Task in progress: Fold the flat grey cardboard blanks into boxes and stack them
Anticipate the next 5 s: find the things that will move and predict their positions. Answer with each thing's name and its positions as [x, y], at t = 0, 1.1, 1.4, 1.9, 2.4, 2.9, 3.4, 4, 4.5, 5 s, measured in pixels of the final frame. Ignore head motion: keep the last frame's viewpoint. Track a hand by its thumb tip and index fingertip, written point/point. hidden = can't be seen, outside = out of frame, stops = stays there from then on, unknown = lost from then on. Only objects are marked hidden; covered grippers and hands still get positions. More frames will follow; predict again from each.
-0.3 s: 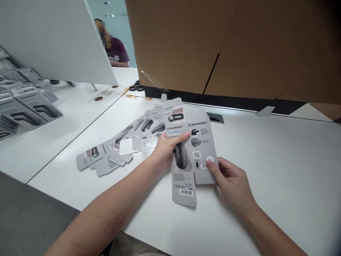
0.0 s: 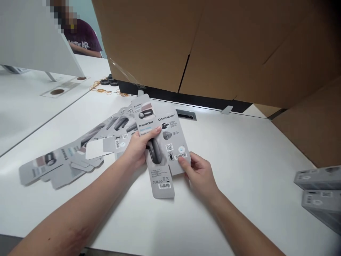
grey cardboard box blank: [162, 142] [158, 133] [157, 132] [161, 135] [161, 133] [160, 132] [161, 133] stops
left hand: [166, 126]/[161, 127] [159, 124]/[160, 126] [159, 124]/[159, 126] [161, 126]/[162, 129] [158, 124]/[161, 126] [159, 126]/[164, 129] [159, 125]/[164, 128] [161, 126]/[165, 131] stops
right hand: [179, 156]/[178, 164] [176, 172]/[172, 162] [173, 172]/[167, 159] [174, 170]/[168, 154] [175, 173]/[171, 159] [173, 170]/[167, 165] [178, 174]/[175, 161] [174, 171]/[168, 155] stops

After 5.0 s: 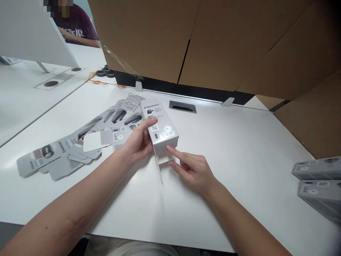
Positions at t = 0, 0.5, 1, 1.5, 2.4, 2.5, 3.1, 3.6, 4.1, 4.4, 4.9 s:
grey cardboard box blank: [160, 125] [162, 124] [163, 125] [165, 127] [155, 123] [152, 121] [156, 124] [160, 125] [162, 127] [156, 119] [163, 126]
left hand: [159, 119]/[161, 122] [160, 119]/[162, 122] [162, 120]/[163, 123] [164, 122]/[166, 125] [153, 116]/[159, 119] [149, 113]/[157, 118] [155, 116]/[162, 118] [158, 118]/[163, 120] [161, 120]/[165, 121] [156, 115]/[159, 114] [173, 125]/[172, 126]
right hand: [172, 162]/[166, 146] [171, 162]/[165, 147] [171, 161]/[165, 146] [171, 160]/[167, 148] [175, 158]/[172, 156] [175, 158]/[172, 161] [171, 161]/[165, 156] [169, 161]/[163, 150] [171, 160]/[165, 152] [179, 152]/[182, 145] [181, 150]/[175, 139]

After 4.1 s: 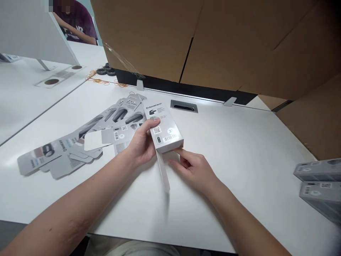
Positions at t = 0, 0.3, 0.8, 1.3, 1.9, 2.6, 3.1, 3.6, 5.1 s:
grey cardboard box blank: [163, 127] [157, 118] [165, 125] [166, 120] [163, 117] [162, 114] [163, 114] [157, 112] [168, 122]
left hand: [163, 119]/[167, 120] [157, 114]/[160, 113] [175, 124]/[174, 125] [165, 117]/[171, 122] [159, 114]/[168, 115] [160, 114]/[170, 112] [164, 117]/[171, 114] [156, 113]/[164, 113] [182, 135]/[183, 131]
right hand: [172, 159]/[166, 152] [180, 152]/[184, 144] [182, 149]/[176, 138] [175, 159]/[178, 144] [166, 168]/[170, 168] [166, 165]/[183, 153] [170, 158]/[178, 168] [170, 156]/[180, 151] [183, 149]/[199, 127]

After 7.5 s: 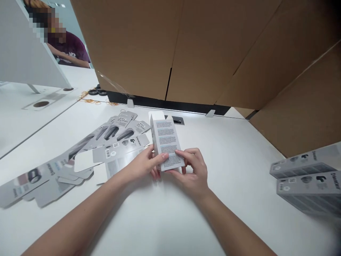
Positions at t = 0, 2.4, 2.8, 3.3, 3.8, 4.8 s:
grey cardboard box blank: [123, 155] [148, 149] [145, 149] [147, 147] [146, 150] [148, 140]
left hand: [172, 153]/[165, 150] [139, 131]/[140, 131] [141, 128]/[159, 142] [142, 136]/[161, 147] [146, 139]/[164, 148] [158, 139]/[153, 137]

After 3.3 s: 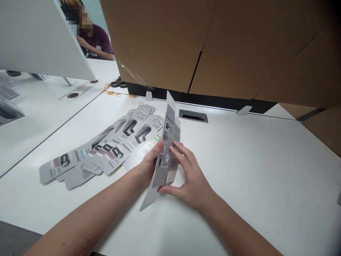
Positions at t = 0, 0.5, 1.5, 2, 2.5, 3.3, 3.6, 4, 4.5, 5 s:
grey cardboard box blank: [167, 148] [167, 152] [168, 139] [173, 146] [172, 147] [175, 150] [171, 146] [172, 145] [176, 149] [173, 145]
left hand: [164, 136]/[182, 147] [167, 139]/[185, 150] [180, 140]/[173, 135] [178, 136]/[174, 136] [177, 138]/[172, 134] [179, 139]/[177, 138] [171, 135]/[175, 140] [173, 136]/[176, 143] [183, 146]/[182, 146] [175, 135]/[179, 140]
right hand: [157, 189]/[170, 147] [175, 172]/[169, 172] [198, 152]/[191, 144] [185, 152]/[181, 154] [185, 153]/[182, 156] [188, 171]/[188, 142] [178, 178]/[186, 147] [175, 171]/[184, 154] [183, 165]/[178, 171] [180, 168]/[187, 158]

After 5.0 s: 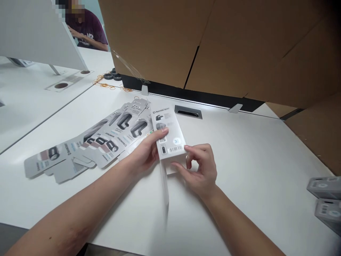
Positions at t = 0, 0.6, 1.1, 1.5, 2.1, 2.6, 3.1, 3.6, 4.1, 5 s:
grey cardboard box blank: [168, 135] [158, 127] [166, 131] [171, 134] [176, 131] [155, 121] stops
left hand: [170, 127]/[174, 133] [159, 118]/[171, 125] [169, 128]/[179, 138] [174, 133]/[179, 138] [173, 131]/[179, 132] [151, 116]/[161, 116] [153, 117]/[162, 115] [156, 119]/[164, 115] stops
right hand: [174, 159]/[182, 149] [173, 161]/[184, 151] [173, 157]/[180, 158] [183, 156]/[186, 168] [181, 151]/[187, 160] [164, 174]/[171, 166] [162, 174]/[169, 168] [161, 173]/[170, 168] [162, 173]/[173, 165] [169, 160]/[179, 175]

